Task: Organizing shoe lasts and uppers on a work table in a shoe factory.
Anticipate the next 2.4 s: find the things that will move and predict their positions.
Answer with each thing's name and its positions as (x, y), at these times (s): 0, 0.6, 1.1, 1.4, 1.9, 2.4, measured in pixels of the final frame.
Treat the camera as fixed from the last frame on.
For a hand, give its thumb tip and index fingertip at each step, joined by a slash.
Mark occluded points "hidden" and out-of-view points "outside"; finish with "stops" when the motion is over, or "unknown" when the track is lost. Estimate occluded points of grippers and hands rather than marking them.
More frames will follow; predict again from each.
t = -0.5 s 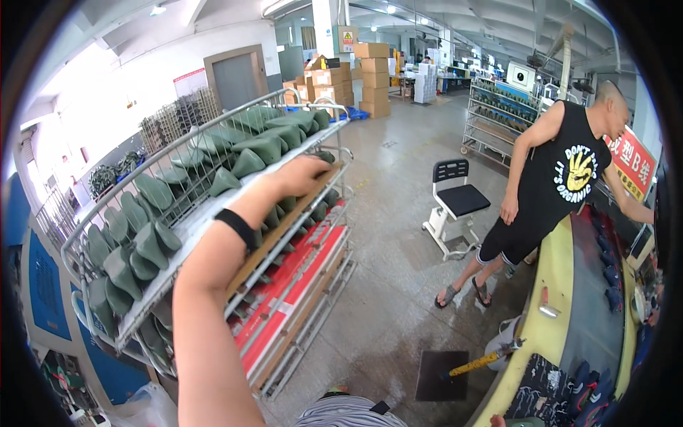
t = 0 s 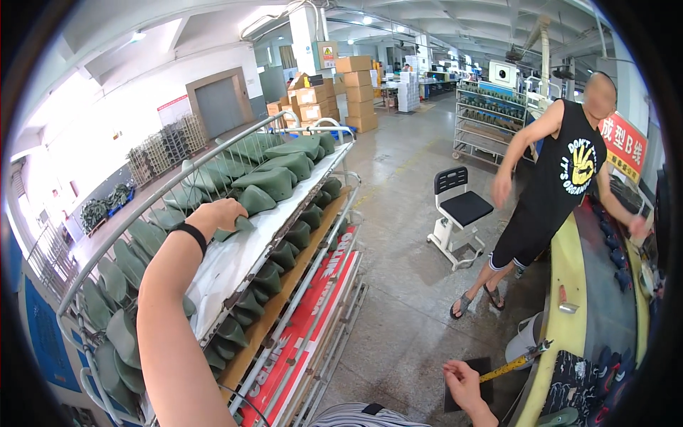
green plastic shoe last: (232, 226) (321, 230) (420, 333) (460, 376) (467, 416) (506, 414)
left hand: (231, 233)/(243, 218) (320, 239)/(323, 210) (257, 209)/(268, 185) (234, 205)/(241, 182) (254, 189)/(255, 187) unknown
right hand: (450, 372)/(451, 364) (322, 276)/(335, 225) (424, 311)/(413, 309) (477, 357)/(464, 356) (493, 400)/(480, 398) (530, 404)/(516, 400)

